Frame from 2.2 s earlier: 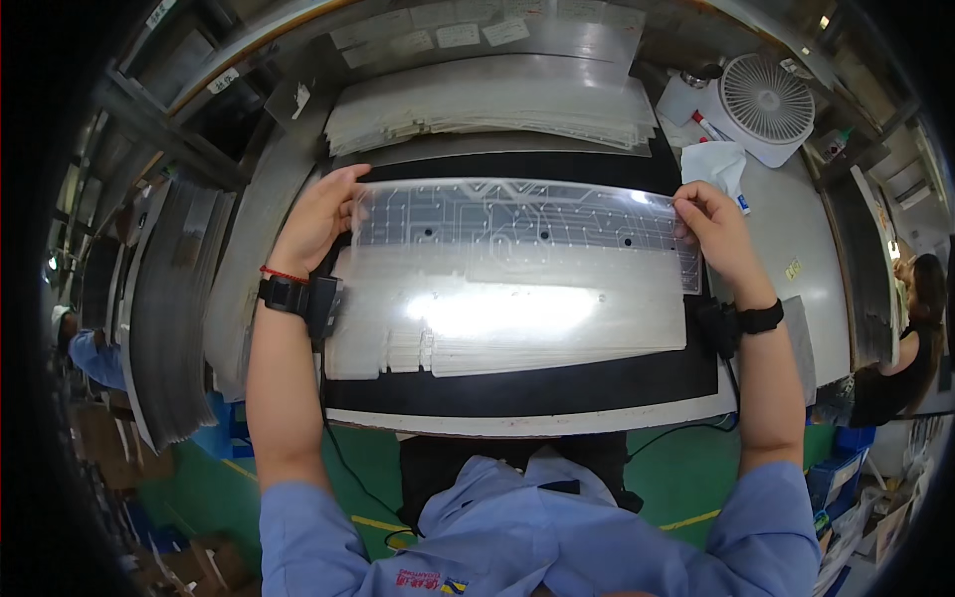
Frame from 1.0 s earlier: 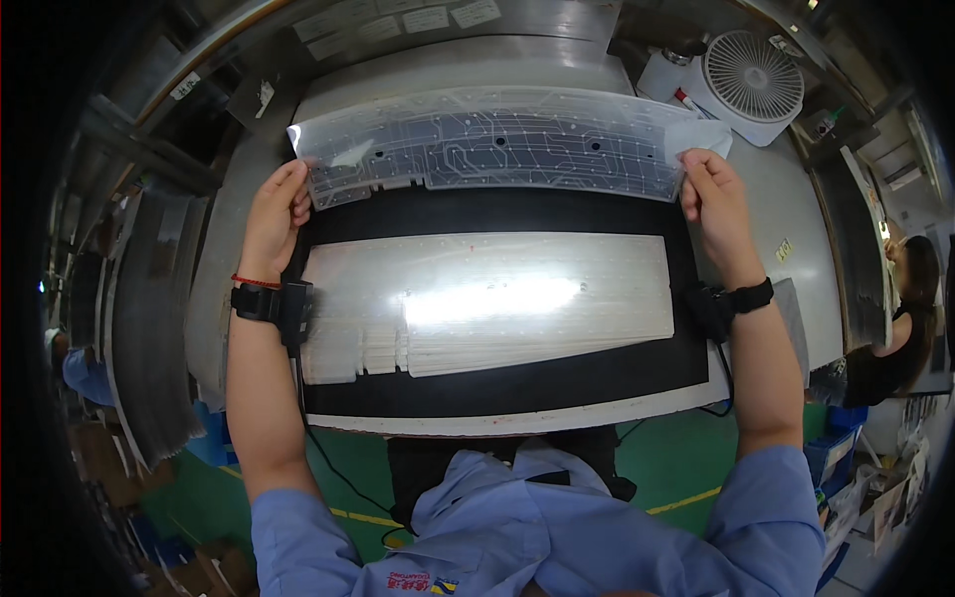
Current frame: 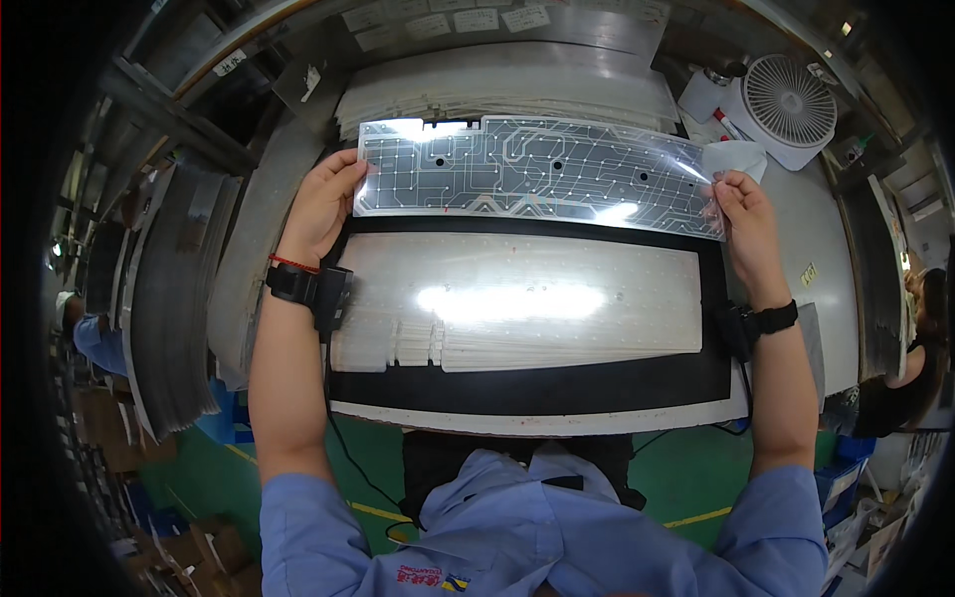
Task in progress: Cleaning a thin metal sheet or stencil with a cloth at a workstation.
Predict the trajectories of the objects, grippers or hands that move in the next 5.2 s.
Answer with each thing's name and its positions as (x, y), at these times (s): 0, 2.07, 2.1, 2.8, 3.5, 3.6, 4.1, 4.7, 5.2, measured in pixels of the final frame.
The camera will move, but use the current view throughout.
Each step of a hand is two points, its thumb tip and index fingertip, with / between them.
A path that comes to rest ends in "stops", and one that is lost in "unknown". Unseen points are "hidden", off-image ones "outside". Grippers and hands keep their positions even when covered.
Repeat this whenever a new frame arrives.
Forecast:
clear circuit-printed sheet: (537, 170) (540, 244) (541, 243) (532, 242) (532, 234) (533, 200) (533, 249) (511, 84) hidden
left hand: (361, 162)/(374, 155) (440, 337)/(463, 317) (440, 336)/(463, 317) (440, 397)/(444, 361) (405, 365)/(410, 348) (358, 333)/(373, 301) (344, 234)/(362, 242) (323, 104)/(339, 101) (335, 168)/(352, 162)
right hand: (719, 183)/(711, 177) (709, 191)/(700, 187) (709, 191)/(700, 186) (706, 191)/(697, 187) (708, 187)/(700, 183) (719, 182)/(712, 177) (721, 236)/(705, 226) (737, 171)/(723, 165) (722, 185)/(724, 158)

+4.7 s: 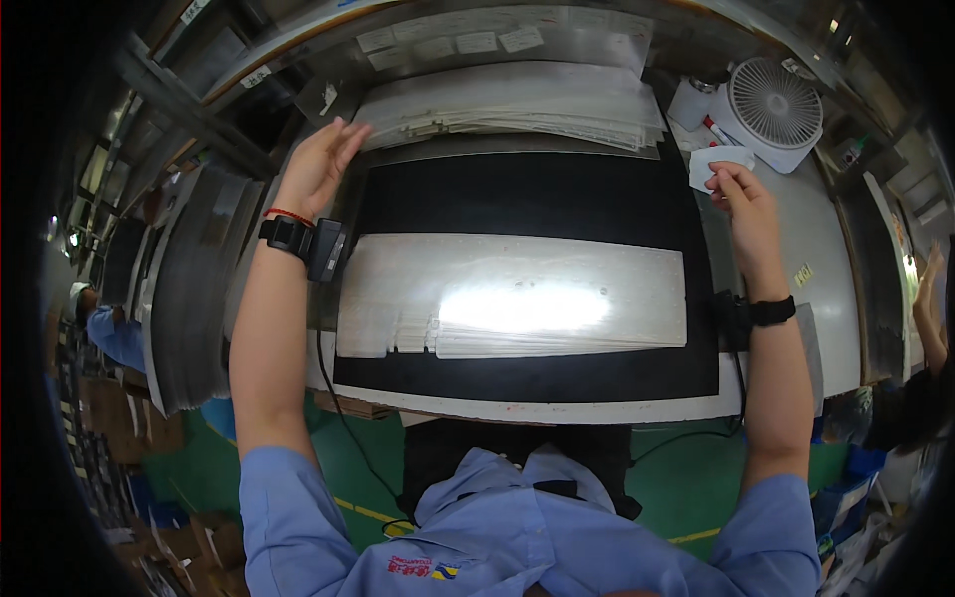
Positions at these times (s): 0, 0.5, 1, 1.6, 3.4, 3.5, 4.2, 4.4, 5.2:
clear circuit-printed sheet: (515, 287) (515, 287) (515, 287) (515, 287) (486, 282) (488, 280) (483, 274) (484, 274) (495, 278)
white wiping cloth: (719, 164) (716, 164) (709, 190) (675, 193) (579, 263) (586, 265) (573, 266) (573, 266) (532, 376)
left hand: (337, 119)/(352, 117) (347, 177)/(363, 173) (384, 219)/(389, 201) (373, 258)/(378, 225) (367, 219)/(375, 207) (375, 218)/(379, 204) stops
right hand: (721, 172)/(707, 168) (711, 189)/(712, 163) (704, 148)/(711, 160) (697, 152)/(705, 153) (526, 341)/(507, 323) (517, 331)/(501, 314) (515, 330)/(507, 317) (524, 333)/(514, 322) (504, 329)/(482, 302)

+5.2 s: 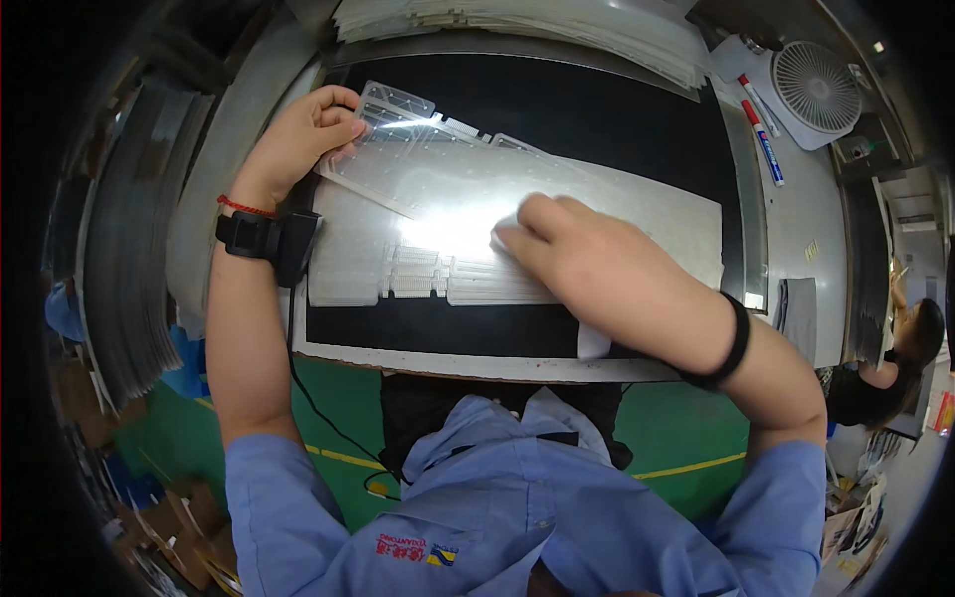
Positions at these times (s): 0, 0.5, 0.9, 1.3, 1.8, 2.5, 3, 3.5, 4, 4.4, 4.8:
clear circuit-printed sheet: (500, 201) (500, 201) (499, 193) (497, 176) (528, 129) (552, 106) (532, 187) (535, 185) (537, 188) (523, 186) (525, 46)
white wiping cloth: (592, 337) (591, 351) (563, 361) (565, 368) (498, 326) (516, 315) (546, 399) (551, 413) (517, 413) (587, 385) (707, 294)
left hand: (362, 123)/(362, 109) (364, 120)/(364, 106) (362, 113)/(362, 101) (354, 103)/(358, 91) (349, 86)/(353, 78) (341, 85)/(340, 87) (348, 84)/(373, 83) (359, 92)/(377, 92) (355, 86)/(372, 92) (350, 93)/(357, 99) (305, 63)/(318, 57)
right hand: (541, 270)/(513, 235) (551, 273)/(535, 241) (536, 305)/(519, 263) (532, 310)/(514, 265) (523, 375)/(496, 332) (542, 363)/(531, 340) (534, 357)/(532, 337) (548, 372)/(516, 327) (496, 362)/(484, 325) (597, 351)/(556, 306) (741, 262)/(721, 215)

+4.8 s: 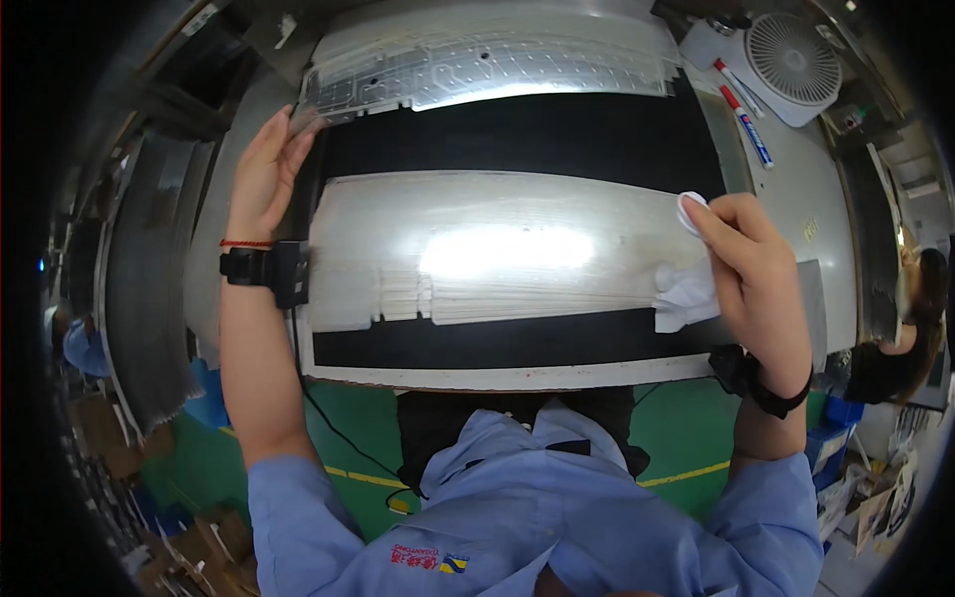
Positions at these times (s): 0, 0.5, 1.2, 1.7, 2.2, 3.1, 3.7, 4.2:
clear circuit-printed sheet: (485, 67) (475, 81) (466, 49) (488, 30) hidden hidden hidden hidden
clear circuit-printed sheet: (500, 242) (500, 242) (500, 242) (500, 242) (501, 235) (495, 186) (480, 158) (484, 167)
white wiping cloth: (685, 287) (719, 212) (709, 208) (714, 210) (712, 211) (709, 216) (707, 211) (655, 195)
left hand: (284, 114)/(297, 105) (305, 126)/(320, 120) (294, 121)/(309, 111) (327, 190)/(323, 141) (326, 173)/(333, 173) (271, 148)/(278, 146) (277, 142)/(294, 142) (302, 152)/(307, 147)
right hand: (719, 248)/(686, 203) (738, 156)/(713, 118) (724, 159)/(706, 125) (727, 160)/(710, 128) (724, 161)/(706, 128) (720, 170)/(694, 141) (711, 176)/(683, 151) (676, 210)/(651, 200)

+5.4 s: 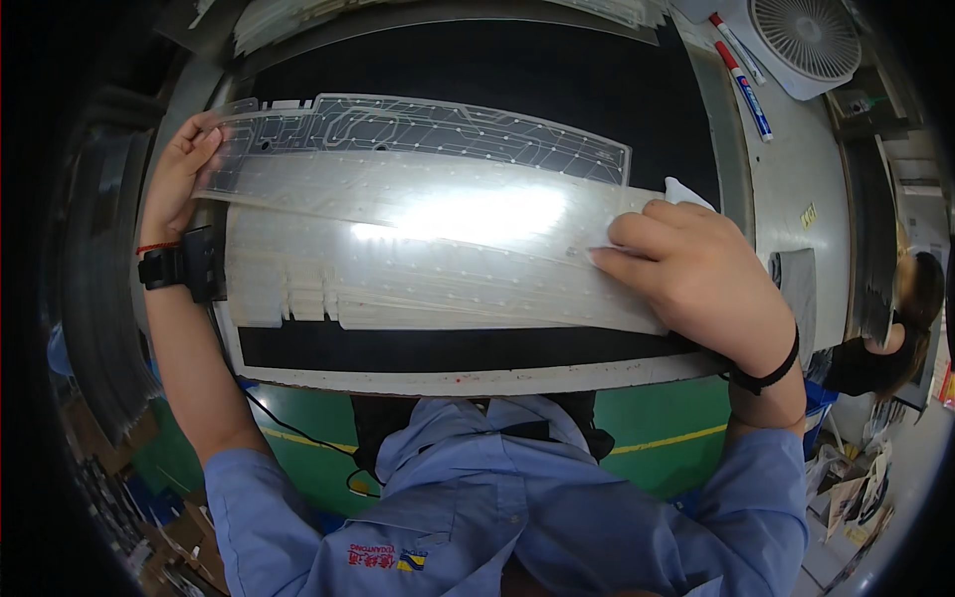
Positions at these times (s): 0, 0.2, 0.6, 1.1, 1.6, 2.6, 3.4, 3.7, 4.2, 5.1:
clear circuit-printed sheet: (418, 172) (417, 172) (416, 172) (422, 158) (423, 158) (436, 133) (438, 177) (452, 186) (433, 74) outside
white wiping cloth: (680, 194) (681, 192) (619, 229) (599, 236) (616, 238) (729, 203) (730, 195) stops
left hand: (215, 131)/(224, 120) (214, 131)/(222, 121) (215, 132)/(222, 121) (220, 126)/(229, 112) (220, 127)/(229, 111) (226, 112)/(248, 103) (226, 114)/(241, 99) (230, 123)/(260, 111) (212, 107)/(230, 94) (204, 85)/(223, 61)
right hand: (634, 278)/(606, 253) (627, 273)/(598, 248) (650, 254)/(619, 238) (634, 254)/(605, 243) (645, 260)/(616, 238) (730, 127)/(710, 102) (733, 117)/(719, 93) stops

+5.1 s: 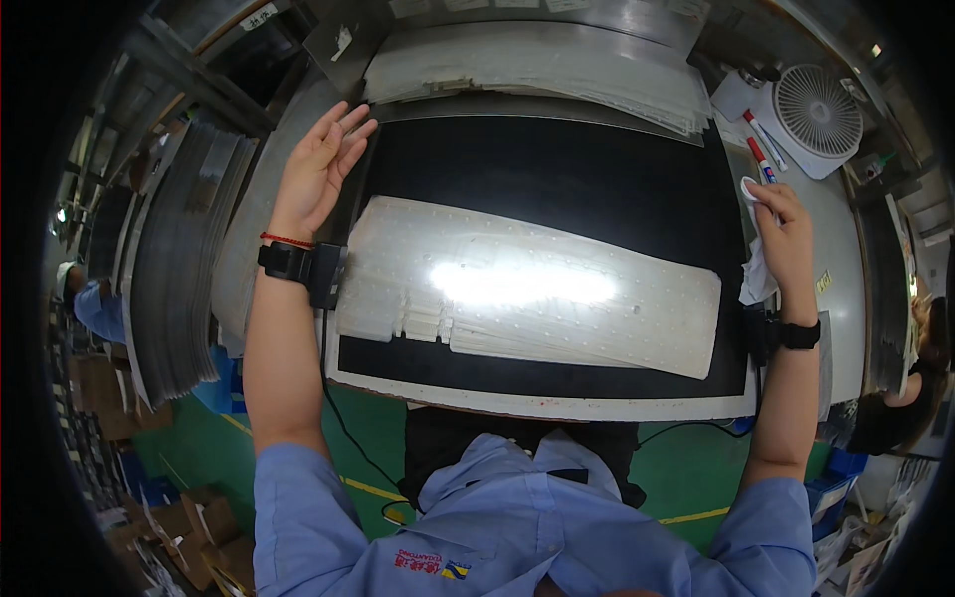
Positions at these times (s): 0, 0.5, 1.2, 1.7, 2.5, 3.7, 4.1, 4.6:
clear circuit-printed sheet: (530, 284) (530, 284) (530, 284) (530, 262) (536, 263) (538, 220) (531, 256) (532, 245)
white wiping cloth: (755, 266) (748, 259) (529, 296) (567, 548) (584, 493) (556, 426) (551, 424) (597, 419)
left hand: (334, 117)/(348, 101) (385, 230)/(395, 190) (393, 242)/(396, 193) (399, 229)/(387, 159) (379, 194)/(378, 175) (344, 160)/(356, 158) (358, 174)/(377, 165) (364, 164)/(377, 161)
right hand: (759, 203)/(748, 184) (761, 203)/(745, 177) (597, 325)/(518, 312) (556, 526)/(494, 520) (613, 499)/(571, 487) (584, 432)/(546, 419) (580, 435)/(542, 419) (614, 408)/(586, 386)

